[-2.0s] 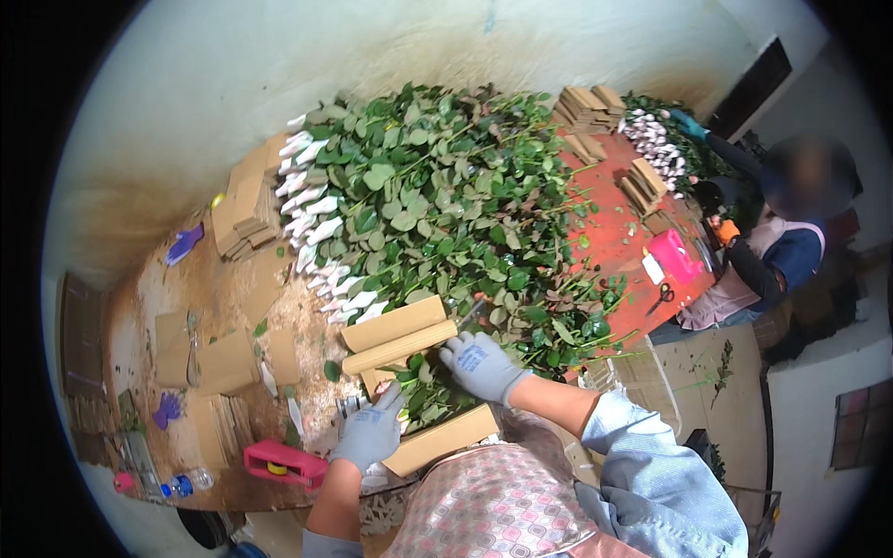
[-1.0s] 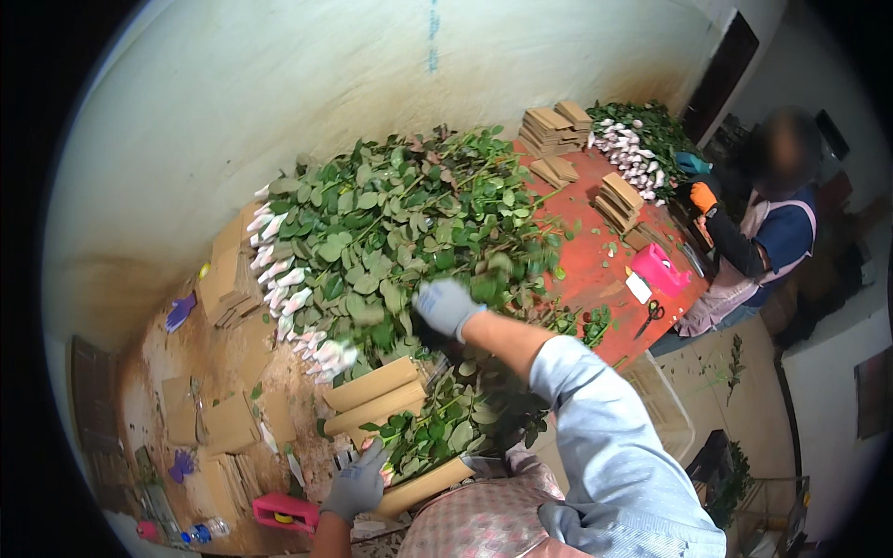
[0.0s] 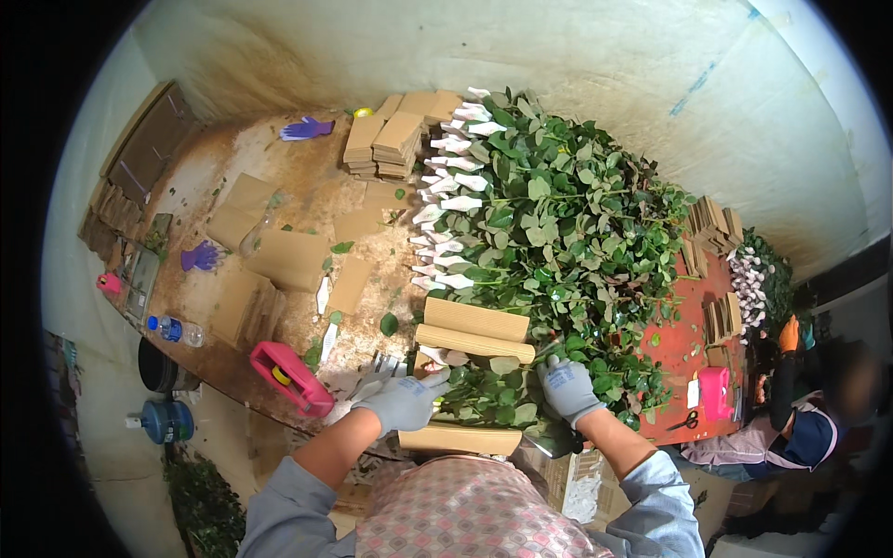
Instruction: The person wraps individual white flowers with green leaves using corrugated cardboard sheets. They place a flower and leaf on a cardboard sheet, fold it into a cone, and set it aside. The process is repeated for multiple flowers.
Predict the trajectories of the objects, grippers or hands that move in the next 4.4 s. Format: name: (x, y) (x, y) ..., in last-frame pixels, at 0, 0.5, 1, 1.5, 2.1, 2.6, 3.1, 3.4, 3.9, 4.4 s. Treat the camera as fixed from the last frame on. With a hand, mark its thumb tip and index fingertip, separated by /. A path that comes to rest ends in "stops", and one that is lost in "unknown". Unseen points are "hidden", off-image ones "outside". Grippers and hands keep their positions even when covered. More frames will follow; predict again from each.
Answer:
pink rose with leafy stem: (519, 368) (507, 383) (504, 385) (496, 371) stops
white mesh bud sleeve: (434, 356) (435, 355) (425, 356) (346, 486) hidden hidden hidden hidden hidden hidden
white mesh bud sleeve: (329, 342) (329, 342) (329, 342) (329, 342) (329, 342) (329, 342) (329, 342) (334, 333) (328, 378) hidden
left hand: (432, 408)/(446, 386) (418, 373)/(429, 350) (400, 365)/(405, 356) (327, 490)/(326, 487) (356, 443)/(358, 437) (396, 395)/(387, 376) (395, 391)/(391, 384) (343, 349)/(337, 346) (328, 382)/(321, 372) (346, 456)/(342, 442)
right hand: (551, 380)/(552, 374) (452, 368)/(454, 353) (455, 364)/(454, 351) (433, 371)/(441, 356) (473, 381)/(480, 368) (495, 377)/(502, 368) (480, 374)/(483, 360) (487, 372)/(491, 356) (489, 378)/(492, 363) (483, 380)/(486, 365)

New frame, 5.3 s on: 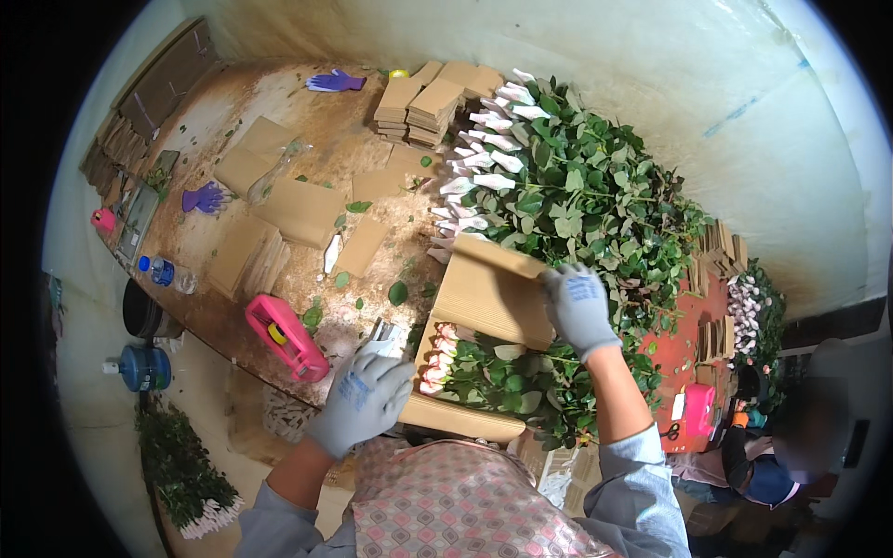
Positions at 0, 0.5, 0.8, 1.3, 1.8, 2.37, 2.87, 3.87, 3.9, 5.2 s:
long corrugated cardboard wrap sheet: (495, 293) (487, 422) (469, 421) (465, 412) (460, 372) (463, 376) (459, 372) (456, 381) (457, 380) (460, 369)
small rectangular cardboard piece: (361, 247) (361, 247) (361, 247) (361, 247) (361, 247) (371, 240) (392, 311) (441, 348) (441, 348) (432, 346)
left hand: (407, 386)/(411, 368) (417, 368)/(437, 349) (393, 403)/(416, 403) (447, 427)/(446, 404) (406, 352)/(401, 336) (368, 260)/(353, 233) (394, 315)/(401, 306) (438, 419)/(438, 394) (437, 418)/(437, 395) (430, 407)/(430, 403)
right hand: (548, 288)/(548, 282) (592, 473)/(570, 433) (459, 376)/(466, 372) (447, 381)/(449, 367) (433, 388)/(446, 372) (435, 391)/(450, 376) (433, 386)/(449, 367) (447, 366)/(448, 369) (447, 367)/(448, 371) (450, 367)/(452, 340)

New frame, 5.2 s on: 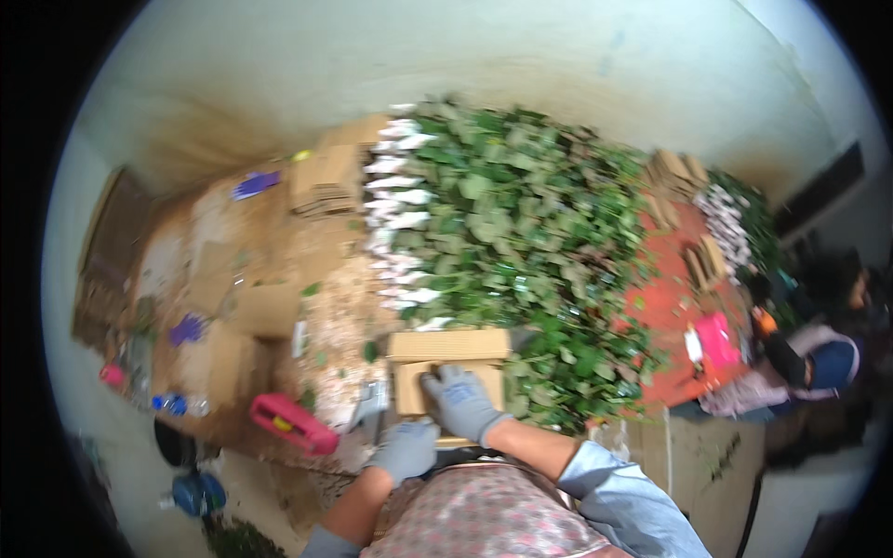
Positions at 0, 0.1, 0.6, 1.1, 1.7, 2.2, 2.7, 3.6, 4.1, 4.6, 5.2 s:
long corrugated cardboard wrap sheet: (446, 400) (445, 403) (453, 406) (455, 400) (455, 402) (449, 408) (452, 404) (459, 399) (457, 408) (455, 416) (452, 400)
pink rose with leafy stem: (509, 312) (509, 312) (504, 316) (570, 177) hidden hidden hidden hidden hidden hidden hidden
pink rose with leafy stem: hidden hidden hidden hidden (508, 269) (494, 294) (492, 286) hidden hidden hidden hidden
bunch of sleeved roses: hidden (500, 289) (500, 289) (500, 289) (500, 289) (500, 289) (500, 275) (523, 259) (519, 111) (509, 142) (509, 142)
pink rose with leafy stem: hidden hidden hidden hidden hidden hidden hidden hidden (503, 269) (503, 269) (512, 290)
white mesh bud sleeve: hidden hidden hidden hidden hidden hidden hidden hidden (434, 276) (434, 276) (416, 289)
left hand: (430, 443)/(431, 440) (426, 445)/(429, 439) (423, 450)/(425, 440) (421, 445)/(425, 437) (424, 448)/(423, 441) (412, 451)/(420, 437) (422, 450)/(424, 441) (429, 448)/(428, 439) (429, 457)/(430, 443) (424, 463)/(428, 449) (422, 447)/(422, 437)
right hand: (435, 401)/(427, 377) (432, 398)/(428, 372) (507, 304)/(505, 299) (585, 211)/(582, 193) (523, 272)/(518, 256) (505, 288)/(499, 272) (497, 282)/(484, 235) (526, 246)/(524, 233) (506, 99)/(497, 81) (482, 216)/(477, 189) (515, 287)/(514, 284)

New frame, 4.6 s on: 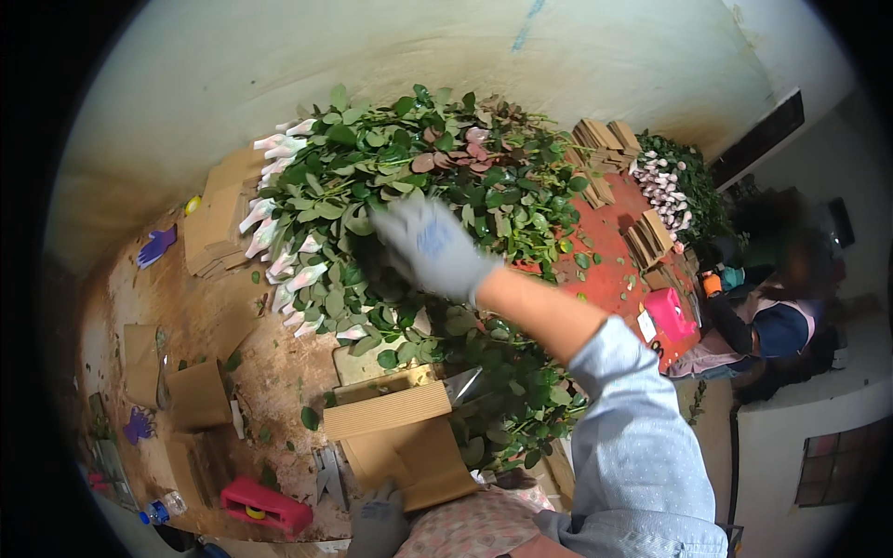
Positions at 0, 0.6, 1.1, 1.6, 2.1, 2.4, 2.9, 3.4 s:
long corrugated cardboard wrap sheet: (414, 463) (407, 447) (410, 448) (417, 434) (409, 449) stops
pink rose with leafy stem: (426, 321) (444, 321) (452, 422) (456, 454) (440, 456) (446, 470) stops
white mesh bud sleeve: (352, 333) (330, 387) (300, 483) (373, 473) (372, 470) (377, 488) (383, 487) (336, 507)
left hand: (398, 515)/(398, 499) (392, 501)/(388, 490) (396, 499)/(392, 492) (402, 493)/(402, 487) (408, 504)/(399, 487) (359, 492)/(360, 483) (371, 489)/(362, 487) (346, 507)/(344, 493)
right hand: (394, 251)/(382, 220) (447, 309)/(446, 306) (521, 373)/(509, 355) (486, 448)/(482, 441) (393, 466)/(389, 453) (404, 473)/(395, 469) (407, 471)/(391, 464) (406, 474)/(396, 470)

